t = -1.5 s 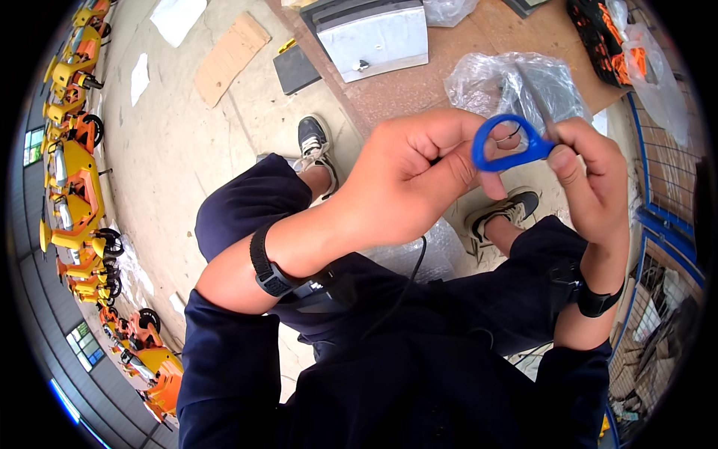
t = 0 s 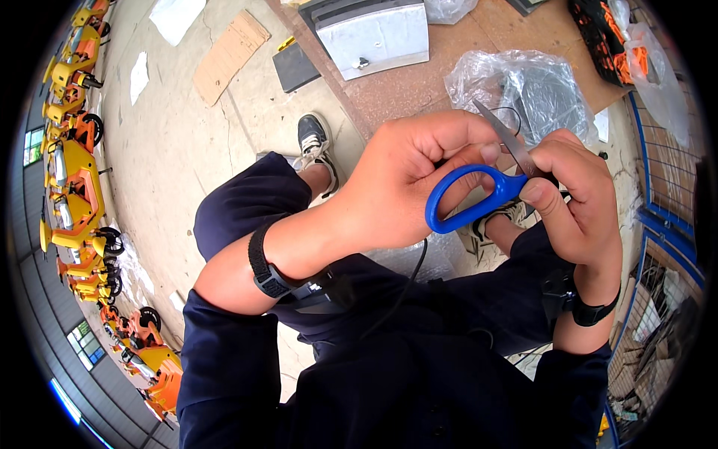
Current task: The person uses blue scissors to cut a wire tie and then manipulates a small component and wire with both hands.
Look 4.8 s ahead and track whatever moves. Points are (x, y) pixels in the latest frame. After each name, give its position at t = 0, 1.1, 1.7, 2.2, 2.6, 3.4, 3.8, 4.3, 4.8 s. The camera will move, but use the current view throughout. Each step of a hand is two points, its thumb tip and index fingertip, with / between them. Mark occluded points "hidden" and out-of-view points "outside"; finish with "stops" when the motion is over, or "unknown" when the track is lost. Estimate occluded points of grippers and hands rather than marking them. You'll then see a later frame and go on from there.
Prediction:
blue-handled scissors: (525, 180) (573, 103) (532, 133) (482, 168) stops
thin black wire tie with small metal part: (513, 116) (514, 124) (514, 127) (517, 125) (525, 143) (524, 173) (526, 173) (505, 145) (488, 138)
left hand: (492, 163)/(504, 163) (485, 149)/(508, 137) (486, 155)/(510, 137) (483, 140)/(506, 126) (485, 138)/(495, 128) (500, 173)/(517, 166) (497, 177)/(509, 172) (486, 159)/(487, 158) (478, 160)/(480, 155)
right hand: (520, 190)/(528, 176) (571, 110)/(560, 117) (475, 138)/(478, 127) (532, 115)/(517, 74) (547, 160)/(536, 163) (547, 177)/(543, 187) (547, 172)/(543, 179) (521, 159)/(528, 156) (502, 166)/(505, 157)

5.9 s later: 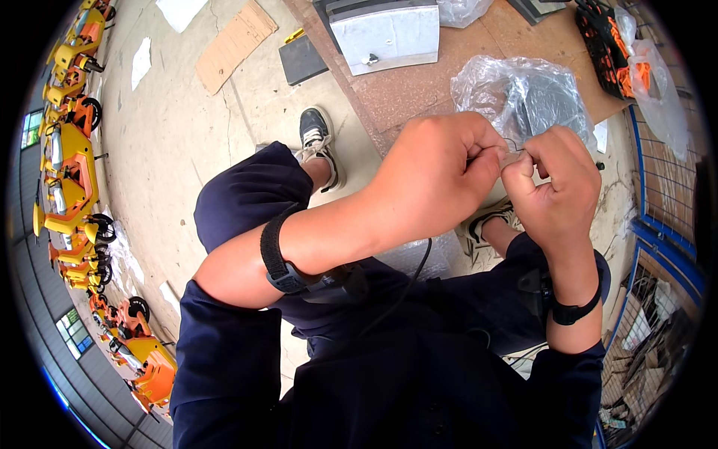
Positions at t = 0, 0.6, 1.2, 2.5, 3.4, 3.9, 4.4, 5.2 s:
thin black wire tie with small metal part: (512, 149) (516, 145) (516, 129) (514, 168) (503, 132) (516, 136) (519, 149) (500, 165)
left hand: (496, 155)/(493, 159) (490, 143)/(487, 149) (498, 130)/(502, 136) (475, 162)/(507, 155) (483, 117)/(484, 121) (485, 151)/(507, 125) (513, 167)/(526, 126) (481, 159)/(502, 149)
right hand: (526, 160)/(535, 162) (539, 154)/(544, 154) (521, 146)/(515, 136) (527, 173)/(519, 183) (509, 156)/(517, 164) (507, 141)/(487, 147) (527, 143)/(505, 142) (514, 184)/(512, 189)

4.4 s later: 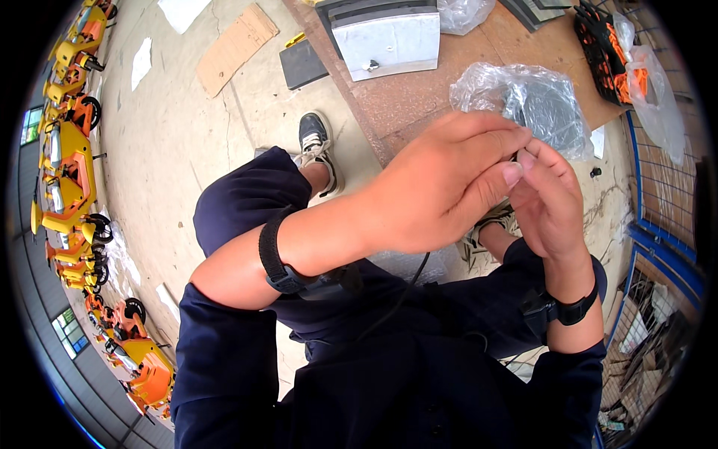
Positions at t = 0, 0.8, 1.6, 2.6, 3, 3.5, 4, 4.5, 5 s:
thin black wire tie with small metal part: (517, 156) (498, 171) (515, 157) (518, 153) (513, 159) (519, 163) (519, 166) (518, 170) (518, 173)
left hand: (511, 174)/(524, 135) (480, 166)/(500, 157) (487, 162)/(488, 155) (501, 165)/(501, 149) (491, 157)/(500, 149) (504, 178)/(497, 150) (487, 190)/(473, 180) (498, 168)/(479, 193) (501, 149)/(495, 178)
right hand: (526, 150)/(504, 150) (512, 190)/(510, 196) (539, 159)/(534, 156) (535, 152)/(535, 149) (522, 163)/(505, 173) (521, 174)/(512, 172) (499, 194)/(495, 197) (519, 192)/(498, 201) (535, 187)/(512, 194)

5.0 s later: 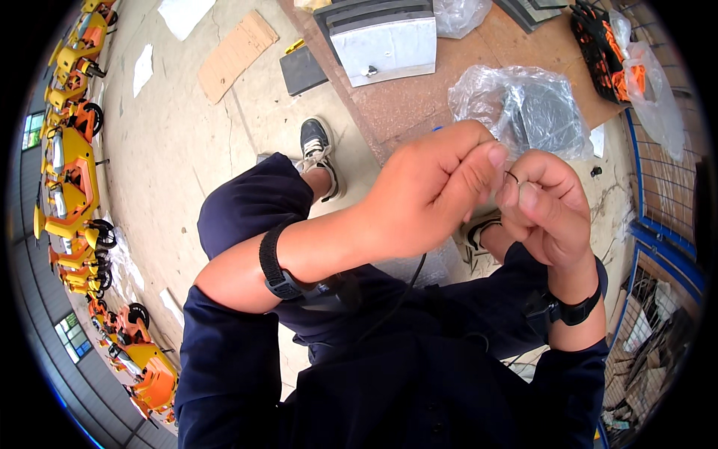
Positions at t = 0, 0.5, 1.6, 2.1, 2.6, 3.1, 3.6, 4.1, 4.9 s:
thin black wire tie with small metal part: (512, 175) (519, 175) (498, 185) (496, 179) (493, 175) (492, 173) (481, 152) (494, 141) (497, 138)
left hand: (494, 151)/(489, 180) (496, 166)/(499, 157) (494, 169)/(489, 165) (493, 164)/(488, 158) (489, 162)/(486, 154) (491, 160)/(486, 153) (478, 140)/(469, 137) (484, 136)/(474, 124) (475, 164)/(485, 150)
right hand: (528, 188)/(507, 196) (526, 190)/(517, 189) (501, 195)/(494, 200) (495, 193)/(484, 192) (500, 186)/(494, 187) (496, 186)/(486, 189) (495, 164)/(491, 153) (505, 155)/(493, 156) (504, 161)/(501, 159)

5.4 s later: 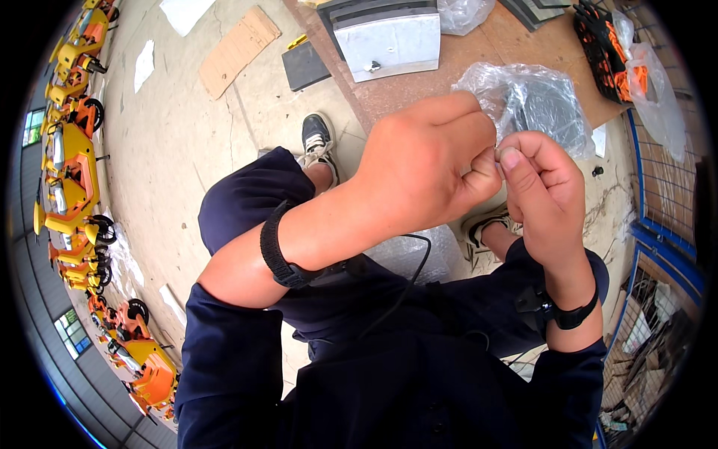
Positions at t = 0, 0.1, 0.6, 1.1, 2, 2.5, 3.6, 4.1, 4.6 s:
thin black wire tie with small metal part: (497, 152) (499, 151) (501, 145) (535, 153) (503, 158) (511, 162) (510, 164) (522, 170) (530, 154)
left hand: (474, 151)/(477, 145) (471, 150)/(476, 144) (475, 142)/(486, 135) (496, 152)/(496, 150) (499, 172)/(479, 162) (499, 168)/(480, 184) (498, 173)/(487, 178) (492, 125)/(494, 166) (510, 160)/(520, 140)
right hand: (509, 155)/(497, 152) (511, 154)/(498, 152) (525, 152)/(508, 153) (584, 156)/(565, 160) (516, 165)/(510, 165) (521, 174)/(513, 174) (511, 182)/(506, 179) (536, 176)/(518, 182) (552, 165)/(532, 165)

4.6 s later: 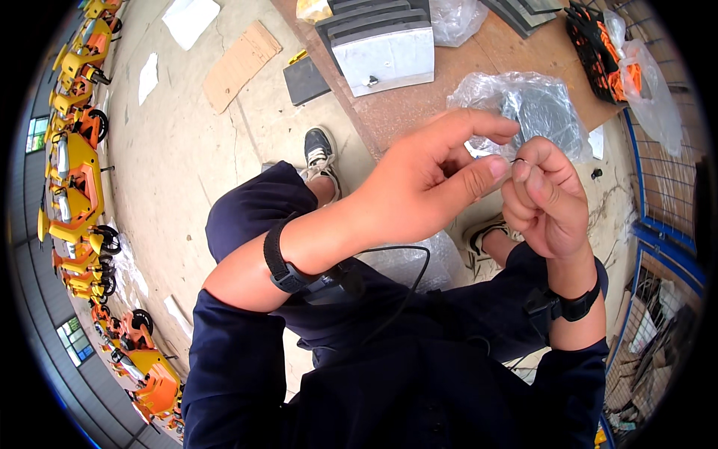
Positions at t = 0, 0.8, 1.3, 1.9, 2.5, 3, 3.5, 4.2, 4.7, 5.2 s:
thin black wire tie with small metal part: (517, 161) (506, 176) (508, 176) (508, 173) (503, 182) (498, 165) (491, 163) (484, 171) (482, 164) (485, 164)
left hand: (497, 168)/(507, 148) (480, 175)/(492, 162) (480, 176)/(492, 159) (479, 174)/(497, 158) (480, 181)/(499, 165) (470, 157)/(486, 147) (470, 159)/(472, 155) (473, 163)/(467, 175) (471, 151)/(468, 168) (476, 154)/(472, 172)
right hand: (538, 170)/(519, 171) (519, 185)/(502, 190) (518, 182)/(502, 197) (514, 184)/(501, 197) (508, 193)/(495, 203) (505, 182)/(495, 186) (499, 173)/(497, 160) (489, 185)/(490, 178) (495, 173)/(494, 167) (493, 177)/(494, 168)

